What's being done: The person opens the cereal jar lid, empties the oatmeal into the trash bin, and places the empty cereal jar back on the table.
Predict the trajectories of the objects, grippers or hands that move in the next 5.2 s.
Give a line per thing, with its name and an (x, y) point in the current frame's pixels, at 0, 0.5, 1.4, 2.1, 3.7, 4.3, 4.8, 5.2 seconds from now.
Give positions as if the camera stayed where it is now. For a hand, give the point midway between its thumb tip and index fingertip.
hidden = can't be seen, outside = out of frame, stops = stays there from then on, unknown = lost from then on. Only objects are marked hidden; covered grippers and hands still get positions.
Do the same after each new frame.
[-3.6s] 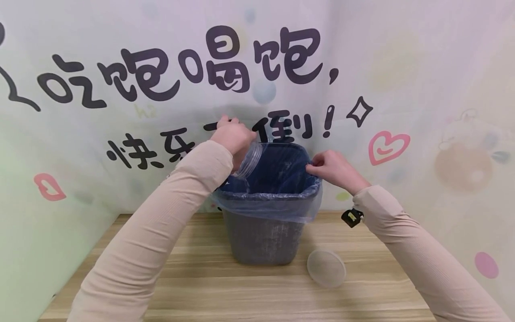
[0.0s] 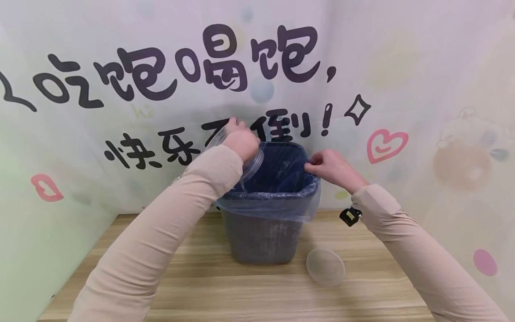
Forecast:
clear plastic cereal jar: (237, 153) (237, 154) (241, 157) (236, 153) (246, 159) (255, 148) (247, 156) (240, 149)
left hand: (250, 153) (251, 154) (257, 153) (248, 151) (266, 149) (265, 143) (256, 151) (244, 150)

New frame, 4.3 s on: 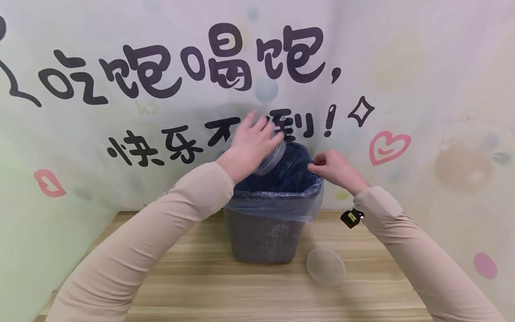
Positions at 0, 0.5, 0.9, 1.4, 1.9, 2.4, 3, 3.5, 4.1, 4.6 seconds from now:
clear plastic cereal jar: (258, 148) (251, 155) (244, 148) (222, 143) (209, 145) (198, 154) (190, 172) (188, 179) (181, 194) (185, 210)
left hand: (269, 143) (260, 151) (248, 149) (229, 143) (214, 144) (197, 153) (189, 166) (188, 172) (181, 188) (182, 208)
right hand: (312, 169) (311, 169) (312, 169) (312, 170) (312, 170) (309, 169) (307, 167) (307, 165) (317, 171) (320, 187)

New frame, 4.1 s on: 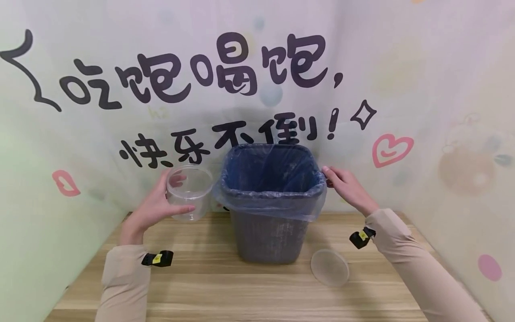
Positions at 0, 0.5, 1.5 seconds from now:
clear plastic cereal jar: (189, 193) (192, 210) hidden
left hand: (189, 188) (190, 207) unknown
right hand: (321, 172) (323, 188) unknown

